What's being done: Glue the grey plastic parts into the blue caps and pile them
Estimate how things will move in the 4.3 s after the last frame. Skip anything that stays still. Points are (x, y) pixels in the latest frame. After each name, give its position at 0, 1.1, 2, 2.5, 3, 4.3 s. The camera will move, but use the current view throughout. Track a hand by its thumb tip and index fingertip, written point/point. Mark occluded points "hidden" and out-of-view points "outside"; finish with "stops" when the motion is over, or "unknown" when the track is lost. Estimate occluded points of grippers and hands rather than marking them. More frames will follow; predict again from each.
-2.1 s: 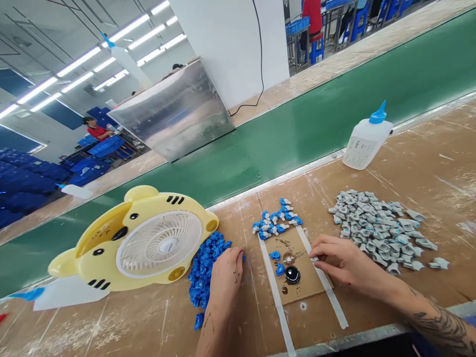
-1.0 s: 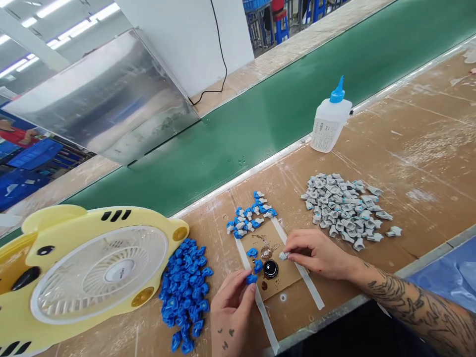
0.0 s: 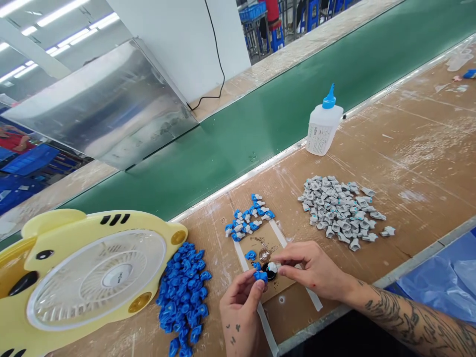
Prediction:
blue plastic cap: (261, 277) (234, 267) hidden hidden hidden hidden
grey plastic part: (273, 267) (242, 264) hidden hidden hidden hidden
blue plastic cap: hidden hidden hidden (217, 268) (243, 283) (264, 275)
grey plastic part: hidden hidden (295, 214) (285, 249) (282, 252) (269, 270)
left hand: (262, 279)/(254, 271) (241, 269)/(234, 263) (195, 263)/(205, 255) (221, 264)/(222, 261) (248, 286)/(242, 273) (265, 278)/(259, 273)
right hand: (273, 268)/(268, 266) (276, 260)/(268, 257) (294, 218)/(290, 220) (279, 257)/(278, 253) (281, 255)/(281, 255) (272, 274)/(267, 278)

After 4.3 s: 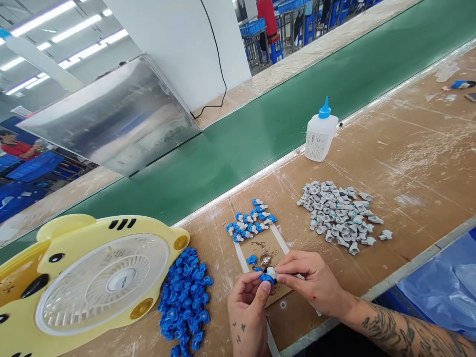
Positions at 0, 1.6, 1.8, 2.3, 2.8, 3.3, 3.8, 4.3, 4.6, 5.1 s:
blue plastic cap: hidden hidden hidden hidden (217, 256) (253, 292) (266, 282) stops
grey plastic part: hidden (310, 225) (302, 238) (293, 253) (291, 251) (284, 258) (282, 259) (280, 262) (279, 261) (270, 274)
left hand: (267, 281)/(262, 277) (199, 280)/(210, 271) (204, 272)/(215, 264) (210, 261)/(216, 255) (218, 258)/(223, 250) (249, 294)/(248, 292) (266, 283)/(267, 276) (269, 277)/(272, 273) (267, 279)/(261, 273) (265, 280)/(259, 277)
right hand: (274, 277)/(269, 281) (307, 222)/(305, 231) (300, 239)/(289, 244) (287, 255)/(282, 257) (282, 253)/(286, 254) (284, 261)/(285, 264) (285, 256)/(281, 258) (285, 258)/(281, 261) (285, 259)/(282, 261) (273, 279)/(265, 281)

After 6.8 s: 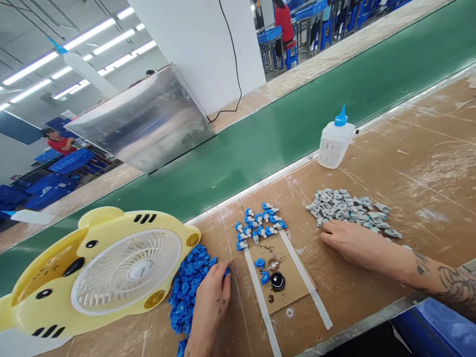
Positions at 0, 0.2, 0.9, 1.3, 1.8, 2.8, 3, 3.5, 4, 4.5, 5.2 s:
blue plastic cap: (227, 271) (234, 275) (270, 288) (274, 286) (273, 286) (257, 267) (236, 259) (241, 247) stops
grey plastic part: hidden hidden (313, 266) (303, 272) (296, 273) (264, 267) (241, 257) (245, 245) stops
blue plastic cap: hidden hidden hidden hidden hidden hidden hidden hidden (220, 258) (249, 289) (273, 287)
grey plastic part: hidden hidden hidden (334, 248) (334, 248) (334, 248) (335, 251) (325, 252) (314, 253) (315, 249) hidden
left hand: (228, 274)/(234, 265) (236, 278)/(232, 269) (271, 290)/(274, 286) (275, 290)/(276, 284) (275, 288)/(267, 285) (258, 271)/(252, 261) (239, 259)/(238, 257) (218, 267)/(223, 256) (213, 262)/(222, 259) (252, 292)/(248, 282) (273, 288)/(277, 281)
right hand: (337, 235)/(333, 247) (334, 242)/(329, 255) (311, 270)/(300, 269) (303, 278)/(297, 272) (297, 279)/(293, 278) (296, 269)/(288, 267) (335, 249)/(329, 253) (326, 247)/(320, 256) (315, 254)/(304, 254) (307, 254)/(304, 257) (302, 256)/(298, 260)

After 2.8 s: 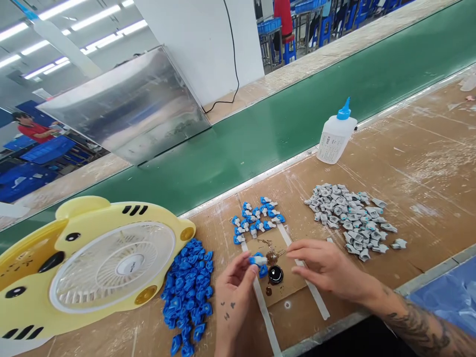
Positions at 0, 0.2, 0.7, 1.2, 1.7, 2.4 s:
blue plastic cap: (254, 261) (232, 254) (237, 241) stops
grey plastic part: (262, 261) (237, 251) (242, 239) stops
blue plastic cap: hidden hidden hidden (215, 253) (246, 283) (270, 280)
grey plastic part: (330, 241) (332, 244) (323, 245) (312, 246) (313, 243) hidden
left hand: (256, 265)/(250, 255) (236, 253)/(234, 251) (213, 262)/(218, 251) (208, 257)/(217, 254) (249, 286)/(245, 276) (270, 282)/(274, 275)
right hand: (295, 262)/(287, 261) (332, 242)/(326, 246) (323, 241)/(317, 249) (312, 247)/(301, 248) (305, 248)/(302, 251) (300, 249)/(295, 253)

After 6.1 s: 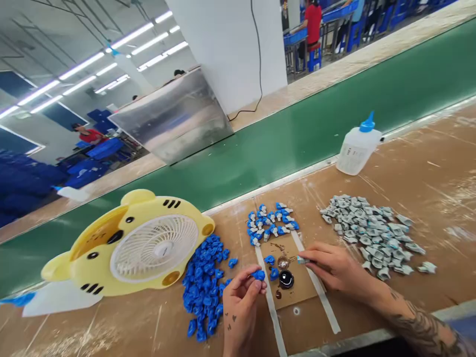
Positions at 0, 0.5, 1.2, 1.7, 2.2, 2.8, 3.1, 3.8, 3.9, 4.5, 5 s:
blue plastic cap: (259, 276) (286, 278) (288, 271) (286, 267) (283, 271) (260, 256) (253, 237) hidden hidden hidden hidden
grey plastic part: (301, 259) (301, 258) (298, 267) (295, 265) (289, 269) (266, 256) (258, 237) hidden hidden hidden hidden
blue plastic cap: hidden hidden hidden hidden hidden hidden hidden (235, 256) (252, 272) (277, 278) (284, 278)
grey plastic part: hidden hidden hidden hidden hidden hidden (363, 267) (334, 255) (320, 260) (311, 262) (307, 268)
left hand: (262, 277)/(258, 269) (290, 281)/(287, 277) (293, 271)/(283, 267) (288, 270)/(281, 265) (283, 272)/(279, 268) (266, 258)/(262, 254) (258, 237)/(254, 236) (241, 259)/(242, 253) (256, 272)/(252, 266) (283, 282)/(278, 272) (288, 281)/(287, 276)
right hand: (307, 259)/(294, 259) (305, 259)/(300, 260) (304, 270)/(291, 272) (303, 271)/(290, 271) (297, 272)/(287, 275) (328, 263)/(316, 263) (380, 267)/(364, 275) (335, 257)/(320, 252) (322, 262)/(308, 258) (315, 260)/(304, 263) (309, 269)/(301, 271)

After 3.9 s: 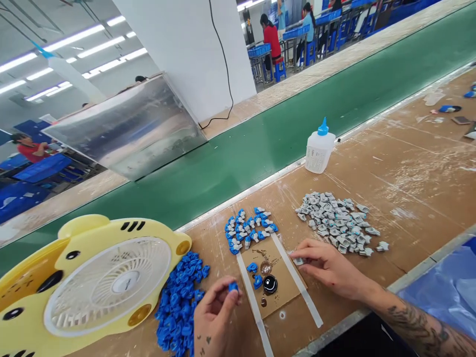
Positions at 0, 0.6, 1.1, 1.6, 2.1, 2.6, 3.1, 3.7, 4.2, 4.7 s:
blue plastic cap: (233, 288) (260, 288) (266, 286) (270, 287) (269, 282) (233, 250) hidden hidden hidden hidden
grey plastic part: (298, 261) (291, 264) (287, 271) (277, 281) (275, 283) (238, 249) hidden hidden hidden hidden
blue plastic cap: hidden hidden hidden hidden hidden hidden hidden (228, 303) (261, 295) (268, 289)
grey plastic part: hidden hidden (332, 255) (332, 255) (332, 255) (324, 259) (305, 263) (295, 273) (291, 272) (290, 272)
left hand: (237, 286)/(233, 281) (265, 291)/(260, 282) (271, 289)/(270, 283) (272, 285)/(266, 286) (275, 282)/(269, 278) (237, 249)/(234, 247) (210, 294)/(219, 287) (227, 306)/(231, 295) (258, 298)/(263, 292) (267, 290)/(272, 282)
right hand: (300, 262)/(288, 260) (294, 261)/(285, 266) (289, 272)/(283, 275) (282, 285)/(271, 287) (276, 284)/(271, 287) (340, 261)/(323, 266) (312, 262)/(299, 262) (301, 272)/(292, 275) (296, 271)/(289, 275) (293, 273)/(287, 278)

